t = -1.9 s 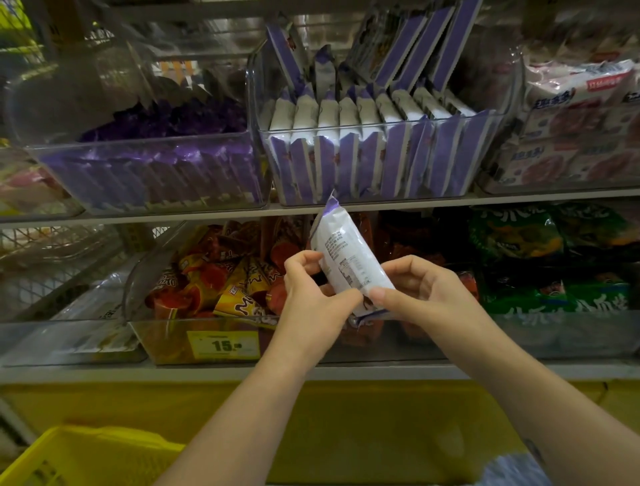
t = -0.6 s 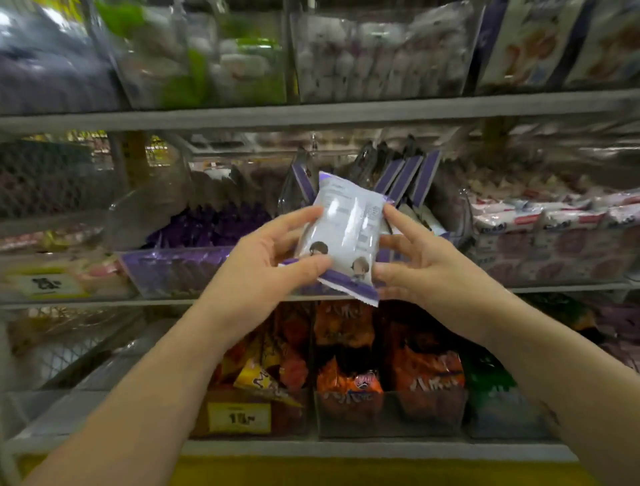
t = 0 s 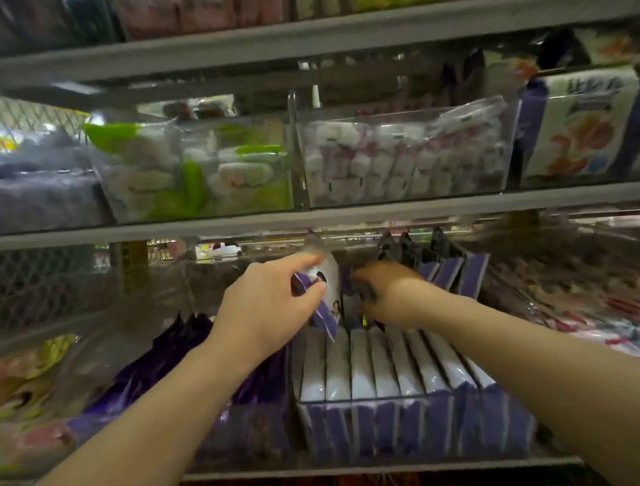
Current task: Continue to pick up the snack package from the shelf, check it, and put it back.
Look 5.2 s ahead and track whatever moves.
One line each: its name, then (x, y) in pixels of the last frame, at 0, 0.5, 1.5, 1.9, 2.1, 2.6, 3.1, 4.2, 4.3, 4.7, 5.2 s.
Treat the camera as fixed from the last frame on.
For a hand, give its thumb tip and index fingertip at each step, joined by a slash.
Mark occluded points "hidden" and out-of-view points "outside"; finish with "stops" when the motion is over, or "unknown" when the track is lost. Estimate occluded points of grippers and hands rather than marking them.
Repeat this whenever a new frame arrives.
white and purple seaweed roll packet: (320, 289) (336, 277) (346, 290) (349, 299) (349, 307) hidden hidden hidden hidden hidden hidden
white and purple seaweed roll packet: (392, 256) (392, 256) (392, 256) (392, 256) (392, 256) (401, 270) (402, 273) (407, 437) (416, 470) outside outside
left hand: (323, 277)/(326, 248) (345, 261)/(343, 244) (352, 278)/(355, 269) (355, 283)/(344, 288) (348, 300)/(340, 286) (362, 286)/(383, 265) (359, 282)/(378, 268) (418, 462)/(408, 402) (398, 447)/(406, 426) outside/(398, 478) outside
right hand: (352, 304)/(345, 290) (348, 291)/(345, 283) (362, 290)/(366, 288) (367, 286)/(371, 289) (361, 287)/(366, 282) (399, 288)/(390, 286) (405, 272)/(392, 262) (457, 414)/(436, 414) (456, 447)/(438, 446) outside outside

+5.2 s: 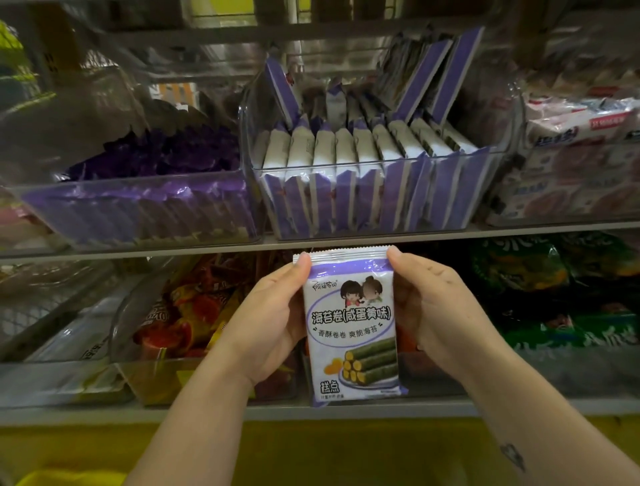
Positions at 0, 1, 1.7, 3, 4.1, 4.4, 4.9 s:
white and purple seaweed roll packet: (352, 326) (365, 319) (355, 332) (349, 313) (365, 316) (370, 323) (383, 262)
left hand: (308, 255)/(345, 261) (343, 304)/(349, 296) (356, 319)/(362, 287) (306, 292)/(303, 259) (353, 321)/(322, 261) (345, 306)/(339, 283) (365, 321)/(325, 170)
right hand: (384, 251)/(354, 269) (389, 297)/(363, 304) (371, 316)/(374, 284) (405, 317)/(384, 295) (362, 335)/(365, 318) (367, 334)/(362, 310) (409, 252)/(372, 200)

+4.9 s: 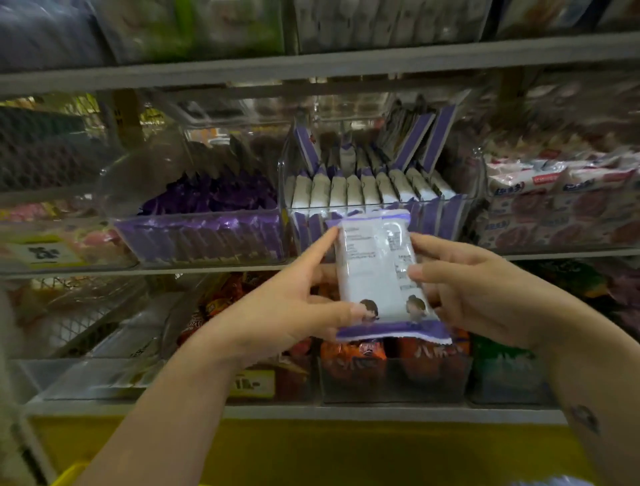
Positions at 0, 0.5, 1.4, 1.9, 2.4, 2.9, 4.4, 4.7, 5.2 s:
white and purple seaweed roll packet: (380, 276) (336, 115) (317, 126) (313, 128) (314, 110) (315, 108) (318, 142) stops
white and purple seaweed roll packet: hidden hidden hidden hidden hidden (367, 157) (367, 230) (363, 269) (357, 294)
white and purple seaweed roll packet: (306, 146) (306, 141) (306, 132) (300, 131) (300, 111) (299, 111) (302, 146) stops
left hand: (367, 314)/(340, 213) (342, 120)/(332, 95) (300, 124)/(309, 124) (301, 139)/(306, 133) (323, 144)/(335, 122) (324, 148)/(335, 123) (375, 233)/(328, 160) (356, 229)/(359, 226) (326, 248)/(355, 256)
right hand: (397, 269)/(373, 233) (322, 166)/(328, 103) (310, 140)/(309, 99) (312, 142)/(309, 108) (362, 141)/(348, 126) (364, 161)/(362, 167) (398, 186)/(376, 191) (386, 228)/(381, 228) (378, 253)/(370, 249)

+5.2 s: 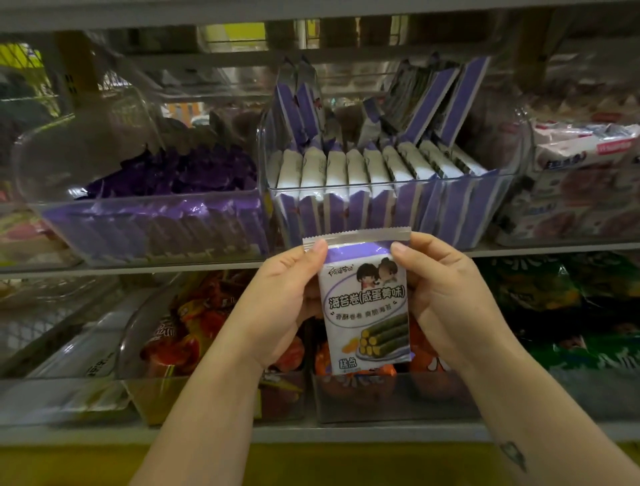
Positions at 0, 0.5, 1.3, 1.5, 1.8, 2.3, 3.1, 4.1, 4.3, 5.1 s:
white and purple seaweed roll packet: (364, 303) (368, 332) (358, 350) (343, 357) (358, 345) (338, 323) (375, 359) (388, 331) (391, 337) (385, 147)
left hand: (322, 242)/(361, 251) (337, 294)/(364, 290) (382, 325)/(352, 301) (370, 341)/(370, 311) (342, 324)/(333, 278) (310, 311)/(314, 288) (346, 317)/(345, 290) (375, 331)/(348, 279) (365, 327)/(365, 305) (404, 181)/(350, 89)
right hand: (392, 248)/(381, 243) (385, 318)/(353, 320) (375, 339)/(359, 326) (365, 350)/(363, 321) (366, 334)/(361, 298) (384, 340)/(391, 315) (383, 326)/(358, 326) (371, 323)/(380, 310) (374, 326)/(382, 314) (420, 130)/(416, 108)

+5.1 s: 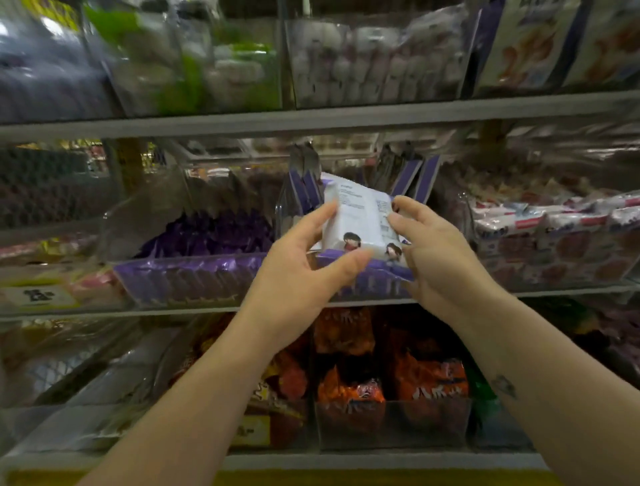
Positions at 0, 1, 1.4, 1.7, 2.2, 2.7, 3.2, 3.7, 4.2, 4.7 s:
white and purple seaweed roll packet: (362, 228) (344, 185) (346, 197) (348, 201) hidden hidden hidden hidden hidden hidden
white and purple seaweed roll packet: (404, 175) (404, 175) (404, 175) (404, 175) (393, 189) (394, 173) (376, 192) (328, 176) (329, 177) (331, 183)
white and purple seaweed roll packet: (427, 178) (427, 178) (427, 178) (427, 178) (427, 178) (427, 178) (411, 179) (397, 179) (383, 180) (389, 184)
left hand: (369, 257)/(338, 195) (353, 170)/(350, 164) (346, 198)/(344, 180) (344, 208)/(335, 201) (351, 202)/(364, 183) (355, 176)/(359, 170) (371, 184)/(364, 184) (319, 166)/(312, 147) (316, 168)/(312, 147) (322, 172)/(314, 148)
right hand: (387, 216)/(385, 198) (362, 194)/(358, 194) (365, 189)/(358, 188) (356, 195)/(357, 186) (400, 197)/(386, 180) (393, 170)/(386, 166) (381, 227)/(380, 163) (378, 167)/(376, 156) (386, 189)/(377, 187) (390, 171)/(379, 157)

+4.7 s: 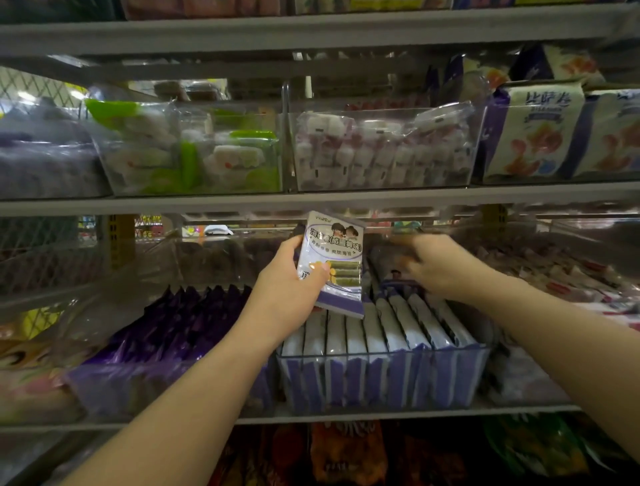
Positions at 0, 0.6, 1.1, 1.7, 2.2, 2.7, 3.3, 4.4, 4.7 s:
white and purple seaweed roll packet: (333, 264) (378, 464) outside outside outside outside outside outside outside
white and purple seaweed roll packet: (396, 266) (401, 288) stops
left hand: (325, 260)/(317, 232) (368, 405)/(377, 406) outside/(382, 476) (339, 485)/(366, 485) (331, 484)/(361, 480) outside/(352, 460) outside/(381, 474) outside/(322, 455) (322, 478)/(312, 442)
right hand: (399, 256)/(386, 239) (392, 427)/(373, 407) outside/(382, 485) outside outside outside outside outside outside

